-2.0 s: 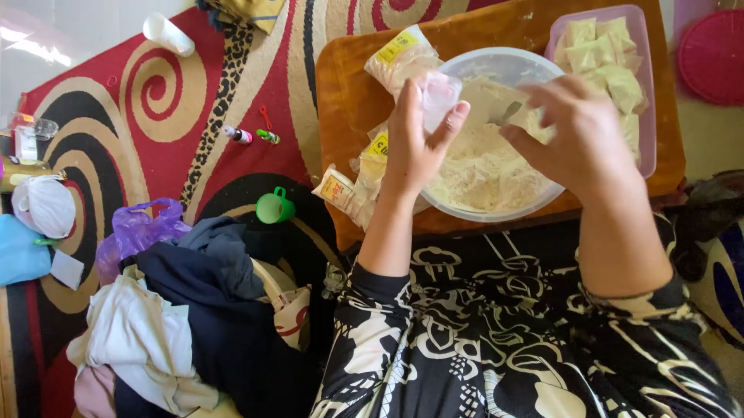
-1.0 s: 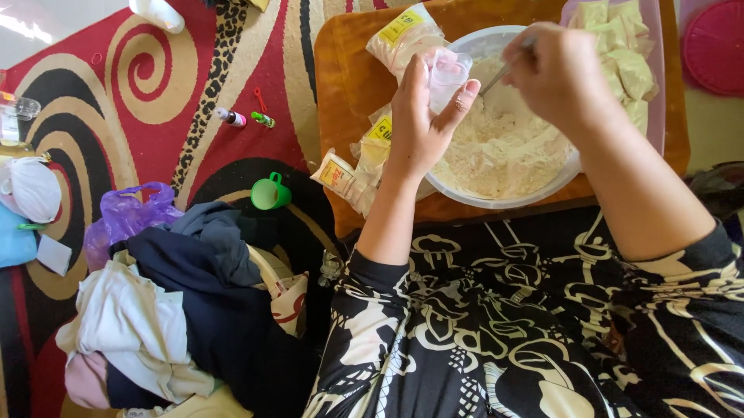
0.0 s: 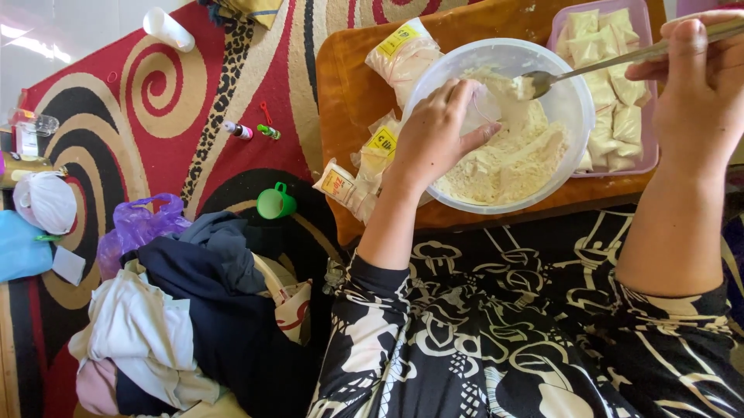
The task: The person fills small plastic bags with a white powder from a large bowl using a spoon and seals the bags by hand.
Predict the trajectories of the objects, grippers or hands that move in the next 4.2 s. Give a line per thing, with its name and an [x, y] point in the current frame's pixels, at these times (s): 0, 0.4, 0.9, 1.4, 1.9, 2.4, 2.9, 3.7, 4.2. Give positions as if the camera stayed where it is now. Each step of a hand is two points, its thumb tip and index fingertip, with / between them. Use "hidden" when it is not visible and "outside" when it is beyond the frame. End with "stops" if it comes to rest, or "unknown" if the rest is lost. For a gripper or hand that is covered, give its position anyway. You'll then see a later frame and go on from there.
small clear plastic bag: [481, 107] [478, 100] [458, 83] [459, 83] [471, 93] [478, 98] [465, 95] [456, 86] [472, 99]
long metal spoon: [610, 62] [530, 102] [545, 67] [509, 82] [590, 64] [597, 59] [565, 69] [521, 81] [596, 69]
left hand: [497, 123]/[472, 87] [495, 115]/[478, 94] [479, 94]/[462, 69] [486, 95]/[461, 67] [494, 106]/[471, 79] [498, 115]/[472, 76] [485, 102]/[471, 88] [483, 98]/[463, 72] [492, 112]/[469, 76]
right hand: [694, 22]/[683, 25] [553, 91]/[556, 104] [566, 47]/[566, 44] [534, 68]/[518, 67] [645, 31]/[644, 37] [679, 25]/[678, 22] [617, 91]/[608, 97] [553, 53]/[548, 53] [651, 42]/[653, 41]

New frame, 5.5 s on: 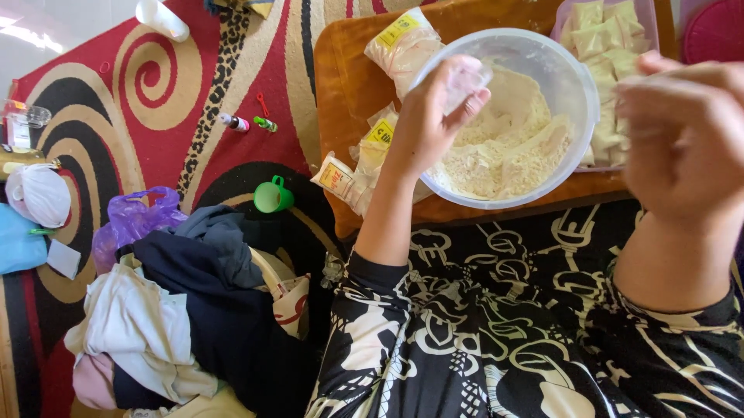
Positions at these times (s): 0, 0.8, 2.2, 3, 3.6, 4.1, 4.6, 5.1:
small clear plastic bag: [466, 84] [452, 75] [478, 86] [451, 72] [463, 83] [478, 89] [472, 84] [451, 72]
long metal spoon: hidden [519, 82] [605, 57] [509, 102] [592, 65] [605, 51] [554, 95] [496, 110]
left hand: [486, 92]/[476, 68] [476, 91]/[460, 64] [499, 108]/[479, 57] [469, 78]/[462, 55] [488, 93]/[472, 78] [498, 104]/[475, 76] [491, 94]/[483, 73] [463, 83]/[462, 59]
right hand: [634, 83]/[635, 93] [544, 64]/[540, 65] [713, 28]/[690, 25] [543, 76]/[533, 78] [656, 26]/[660, 27] [713, 14]/[686, 16] [596, 88]/[601, 94] [514, 85]/[511, 85]

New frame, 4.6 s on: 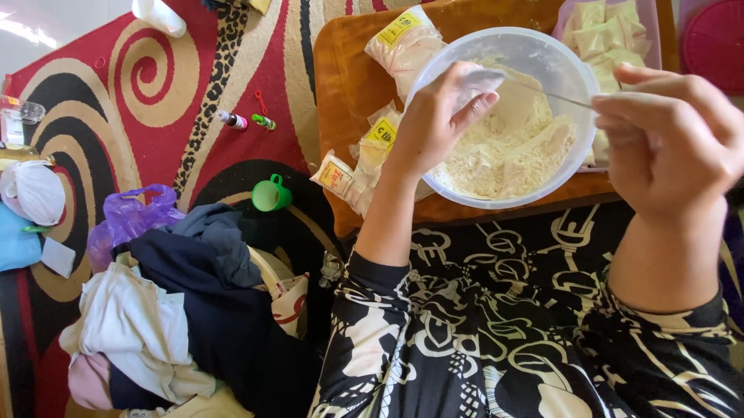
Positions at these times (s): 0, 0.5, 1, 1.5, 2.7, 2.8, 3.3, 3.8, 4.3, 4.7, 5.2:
small clear plastic bag: [477, 86] [456, 74] [464, 82] [476, 92] [471, 85] [466, 84] [454, 75] [460, 78] [462, 78] [467, 85] [478, 92]
long metal spoon: [560, 99] [500, 112] [578, 70] [601, 52] [529, 107] [520, 107] [489, 107] [561, 70] [493, 106] [583, 67] [594, 62]
left hand: [496, 97]/[488, 75] [469, 85]/[467, 61] [493, 99]/[474, 72] [502, 112]/[486, 64] [490, 104]/[483, 71] [485, 100]/[472, 67] [476, 102]/[459, 67] [489, 111]/[466, 58] [487, 102]/[460, 72] [496, 108]/[470, 66] [507, 119]/[476, 74]
right hand: [603, 92]/[609, 99] [519, 87]/[515, 87] [640, 28]/[640, 33] [726, 19]/[687, 12] [561, 115]/[564, 122] [615, 91]/[594, 110] [514, 85]/[507, 87] [622, 22]/[615, 37] [502, 95]/[494, 99] [662, 26]/[658, 29] [692, 24]/[677, 29]

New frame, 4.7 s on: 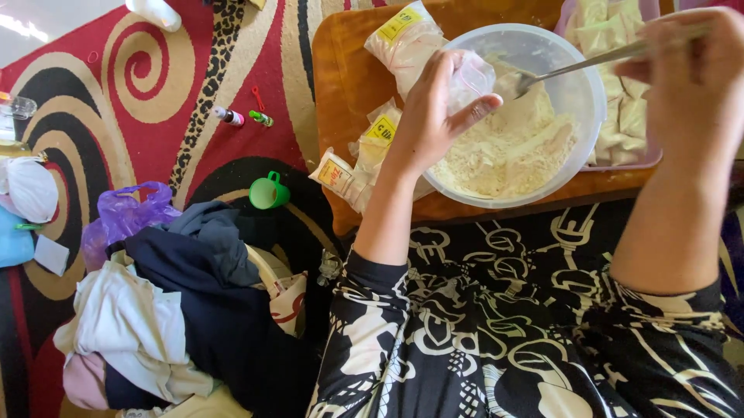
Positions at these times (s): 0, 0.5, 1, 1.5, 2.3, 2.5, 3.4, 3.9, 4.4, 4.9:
small clear plastic bag: [471, 80] [482, 87] [474, 85] [436, 69] [465, 79] [470, 83] [479, 85] [465, 78] [456, 75] [458, 76]
long metal spoon: [587, 63] [599, 57] [554, 100] [516, 80] [598, 64] [609, 59] [529, 102] [657, 88] [494, 106] [555, 78]
left hand: [501, 103]/[474, 60] [511, 115]/[480, 69] [500, 104]/[482, 75] [448, 77]/[449, 62] [492, 95]/[473, 75] [502, 104]/[478, 80] [510, 112]/[475, 83] [493, 94]/[470, 74] [483, 110]/[465, 75] [486, 109]/[460, 77]
right hand: [669, 20]/[664, 23] [700, 18]/[684, 23] [591, 92]/[588, 107] [548, 42]/[550, 55] [659, 34]/[657, 37] [679, 34]/[680, 33] [563, 90]/[565, 92] [710, 102]/[676, 102] [506, 95]/[497, 93] [589, 49]/[591, 50]

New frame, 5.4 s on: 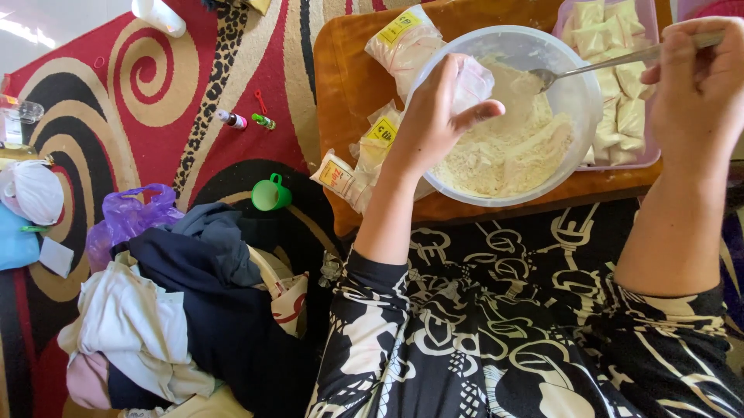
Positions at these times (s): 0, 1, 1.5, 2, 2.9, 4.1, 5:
small clear plastic bag: [472, 85] [471, 87] [435, 69] [450, 69] [472, 87] [456, 84] [455, 76]
long metal spoon: [610, 62] [537, 101] [536, 73] [517, 87] [616, 53] [614, 62] [544, 80]
left hand: [501, 116]/[475, 76] [503, 108]/[478, 78] [452, 77]/[445, 55] [478, 93]/[457, 61] [501, 111]/[466, 72] [482, 94]/[470, 74] [486, 97]/[461, 72]
right hand: [676, 33]/[681, 30] [584, 89]/[588, 106] [587, 38]/[580, 47] [548, 62]/[550, 58] [734, 27]/[707, 26] [720, 103]/[688, 100] [585, 52]/[584, 54]

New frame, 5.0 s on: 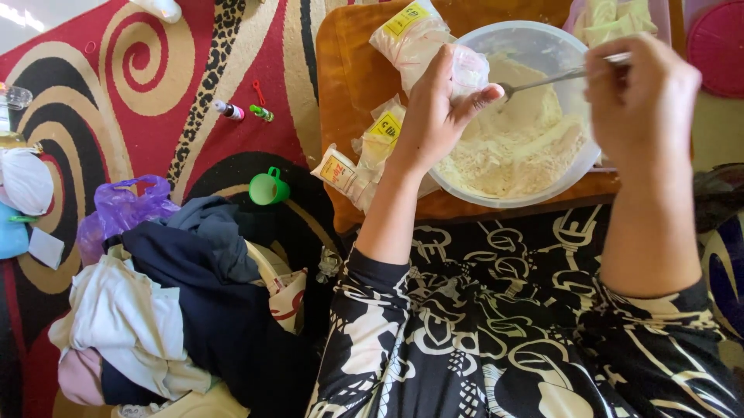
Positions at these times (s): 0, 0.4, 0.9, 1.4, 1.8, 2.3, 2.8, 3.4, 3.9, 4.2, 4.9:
small clear plastic bag: [468, 72] [475, 76] [489, 82] [482, 82] [467, 67] [468, 71] [485, 82] [490, 86] [478, 84] [469, 81] [482, 85]
long metal spoon: [556, 78] [618, 69] [623, 49] [547, 104] [612, 61] [518, 91] [608, 59] [566, 82] [566, 108] [555, 92] hidden
left hand: [501, 95]/[474, 68] [506, 100]/[479, 70] [513, 103]/[479, 61] [510, 105]/[488, 77] [483, 76]/[476, 58] [498, 89]/[476, 64] [513, 104]/[477, 69] [507, 106]/[480, 67] [491, 100]/[477, 69] [492, 99]/[472, 73] [509, 101]/[481, 75]
right hand: [600, 50]/[599, 52] [688, 51]/[692, 51] outside/[731, 28] [599, 105]/[603, 113] [677, 68]/[683, 62] [549, 73]/[537, 73] [685, 38]/[697, 35] [689, 60]/[682, 47] [675, 104]/[666, 84] [593, 77]/[589, 73] [509, 103]/[510, 93]

